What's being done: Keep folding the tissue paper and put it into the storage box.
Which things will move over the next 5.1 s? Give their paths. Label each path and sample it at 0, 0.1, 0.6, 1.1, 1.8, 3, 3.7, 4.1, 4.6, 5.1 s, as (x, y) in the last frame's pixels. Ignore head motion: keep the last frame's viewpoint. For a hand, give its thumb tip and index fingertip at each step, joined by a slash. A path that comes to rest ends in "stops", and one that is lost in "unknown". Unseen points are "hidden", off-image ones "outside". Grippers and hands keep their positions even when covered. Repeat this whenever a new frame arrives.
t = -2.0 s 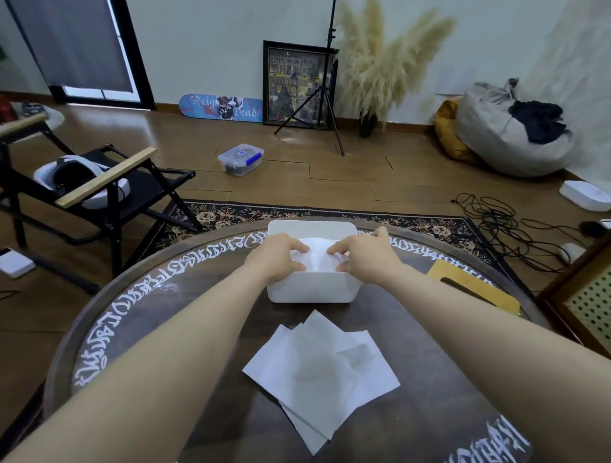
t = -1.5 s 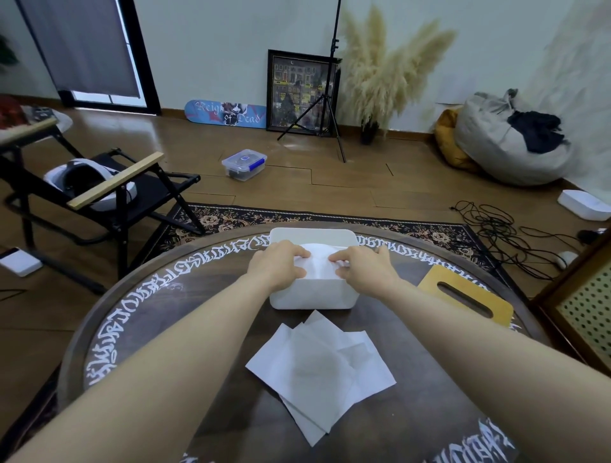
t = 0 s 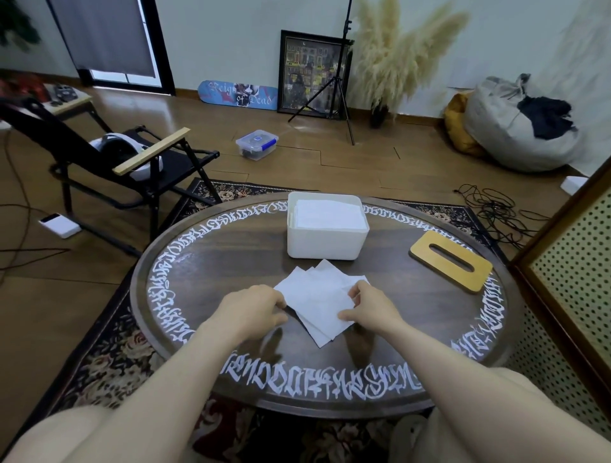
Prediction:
white folded tissue: (317, 302) (318, 303) (331, 312) (333, 326) (320, 312) (275, 308) (291, 300) (300, 302) (298, 306) hidden
white folded tissue: hidden hidden hidden (342, 365) (342, 365) (328, 331) (352, 305) (361, 294) (333, 294) (323, 298)
left hand: (287, 310)/(287, 299) (287, 313)/(287, 301) (305, 311)/(304, 297) (337, 312)/(331, 279) (310, 306)/(312, 298) (258, 300)/(266, 292) (268, 280)/(275, 280) (280, 283)/(287, 285) (295, 289)/(308, 285) (293, 290)/(309, 279)
right hand: (340, 315)/(351, 300) (344, 318)/(352, 307) (364, 301)/(368, 305) (357, 302)/(349, 307) (338, 304)/(346, 305) (334, 325)/(343, 321) (369, 291)/(370, 296) (381, 284)/(379, 291) (356, 288)/(355, 292) (345, 291)/(345, 292)

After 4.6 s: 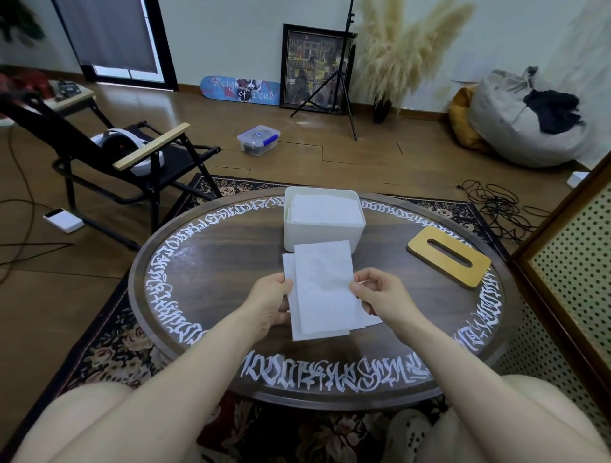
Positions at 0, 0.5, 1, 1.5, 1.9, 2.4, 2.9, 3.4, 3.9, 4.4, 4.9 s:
white folded tissue: (326, 287) (315, 291) (317, 290) (313, 293) (285, 287) (266, 290) (276, 290) (296, 296) (294, 299) hidden hidden
white folded tissue: hidden hidden hidden hidden (339, 294) (334, 291) (343, 281) (339, 272) (330, 292) (324, 291) (318, 293)
left hand: (290, 283)/(302, 279) (288, 283)/(303, 273) (291, 264)/(302, 269) (300, 287)/(300, 276) (273, 284)/(274, 273) (254, 287)/(257, 277) (263, 286)/(264, 277) (287, 286)/(292, 280) (289, 280)/(303, 278) (294, 279)/(309, 278) (293, 274)/(306, 271)
right hand: (351, 282)/(349, 286) (339, 284)/(339, 286) (343, 283)/(342, 286) (331, 293)/(337, 289) (352, 290)/(353, 279) (343, 296)/(349, 280) (357, 276)/(355, 281) (357, 272)/(352, 269) (349, 279)/(349, 282) (347, 283)/(347, 287) (339, 284)/(343, 290)

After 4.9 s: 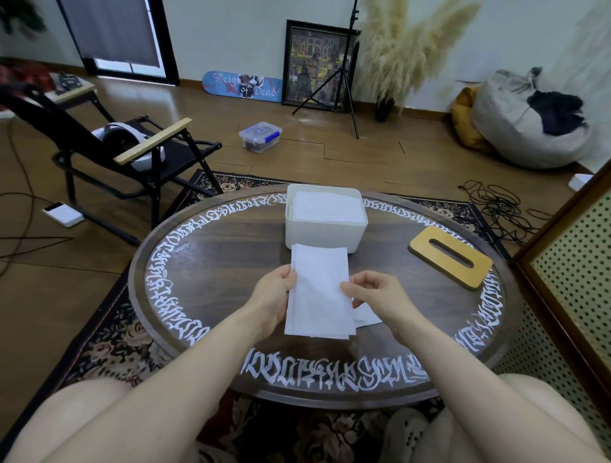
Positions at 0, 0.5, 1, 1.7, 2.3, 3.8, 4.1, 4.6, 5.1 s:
white folded tissue: (320, 291) (320, 294) (318, 296) (323, 311) (325, 313) (330, 203) (328, 206) (325, 214) (329, 208)
left hand: (294, 272)/(308, 268) (311, 255)/(315, 271) (307, 282)/(301, 267) (296, 304)/(298, 298) (289, 310)/(290, 312) (294, 195)/(294, 189) (314, 208)/(318, 189) (314, 221)/(319, 209) (316, 207)/(319, 203)
right hand: (340, 283)/(345, 289) (340, 288)/(345, 288) (335, 305)/(335, 309) (348, 314)/(349, 311) (353, 323)/(350, 319) (364, 207)/(363, 202) (348, 210)/(341, 196) (337, 222)/(327, 211) (350, 206)/(335, 205)

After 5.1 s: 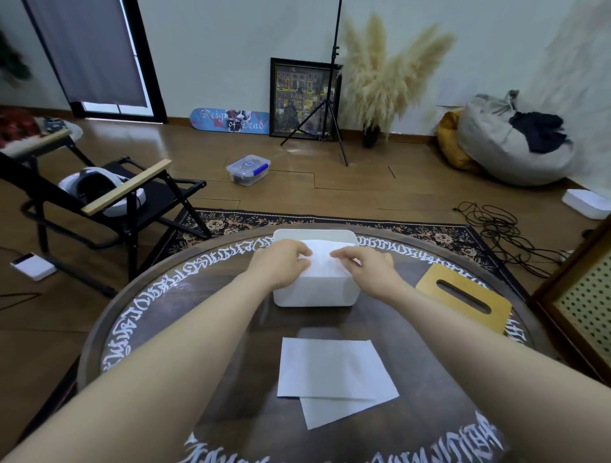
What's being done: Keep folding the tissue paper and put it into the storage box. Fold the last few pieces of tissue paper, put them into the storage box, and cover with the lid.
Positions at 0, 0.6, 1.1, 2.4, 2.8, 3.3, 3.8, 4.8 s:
white folded tissue: (327, 368) (327, 368) (341, 400) (335, 367) (325, 385) (274, 379) (271, 388) (281, 386)
white folded tissue: (344, 407) (344, 407) (344, 407) (344, 407) (344, 407) (344, 407) (360, 425) (361, 378)
left hand: (307, 258)/(310, 251) (301, 350)/(304, 339) (278, 415)/(280, 390) (314, 366)/(299, 358) (298, 364)/(303, 356) (251, 365)/(255, 353) (247, 375)/(254, 362) (261, 365)/(265, 356)
right hand: (345, 254)/(328, 253) (356, 374)/(346, 357) (361, 450)/(352, 421) (355, 360)/(360, 361) (344, 375)/(350, 375) (351, 406)/(358, 377) (364, 414)/(369, 404) (379, 356)/(373, 357)

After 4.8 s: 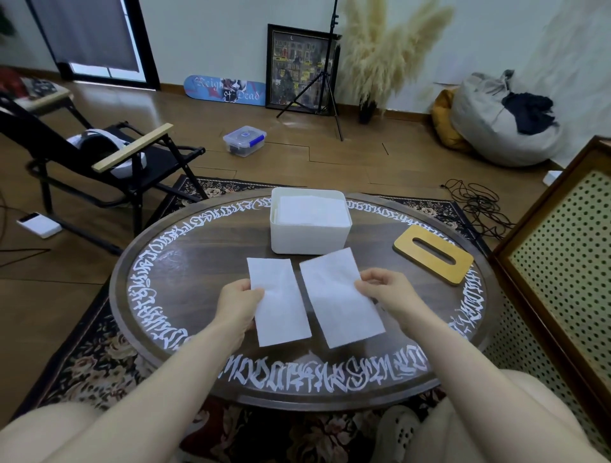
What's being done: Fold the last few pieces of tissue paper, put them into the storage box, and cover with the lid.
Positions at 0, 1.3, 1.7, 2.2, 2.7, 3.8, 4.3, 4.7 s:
white folded tissue: (341, 298) (322, 292) (308, 285) (315, 297) (314, 304) (313, 202) (313, 205) (309, 215)
left hand: (261, 289)/(265, 283) (296, 267)/(309, 274) (293, 285)/(295, 273) (279, 296)/(277, 294) (285, 303)/(285, 300) (278, 199)/(277, 190) (281, 200)/(277, 188) (301, 218)/(306, 204)
right hand: (356, 282)/(351, 284) (345, 283)/(338, 279) (320, 294)/(330, 296) (344, 292)/(347, 294) (343, 312)/(341, 309) (344, 204)/(344, 201) (343, 203)/(344, 195) (323, 217)/(311, 204)

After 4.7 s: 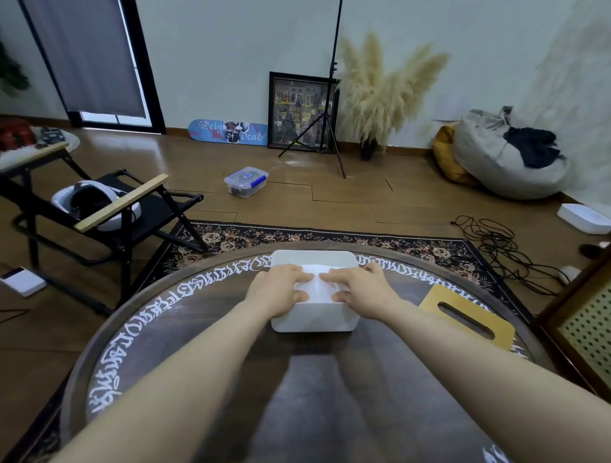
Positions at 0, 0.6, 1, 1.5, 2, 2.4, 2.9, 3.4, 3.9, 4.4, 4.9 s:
white storage box: (314, 296) (321, 326) (330, 377) (332, 382) (332, 382) (332, 382) hidden hidden hidden hidden hidden
white folded tissue: (316, 284) (323, 316) (331, 364) (333, 369) (343, 361) (343, 361) hidden hidden hidden hidden hidden
left hand: (307, 289)/(312, 269) (313, 330)/(319, 305) (320, 391)/(330, 355) (319, 389)/(331, 355) (341, 357)/(344, 330) (526, 346)/(520, 312) outside outside outside unknown
right hand: (332, 288)/(318, 271) (338, 330)/(327, 305) (348, 384)/(335, 359) (352, 390)/(335, 361) (392, 377)/(382, 339) (573, 377)/(542, 323) outside unknown

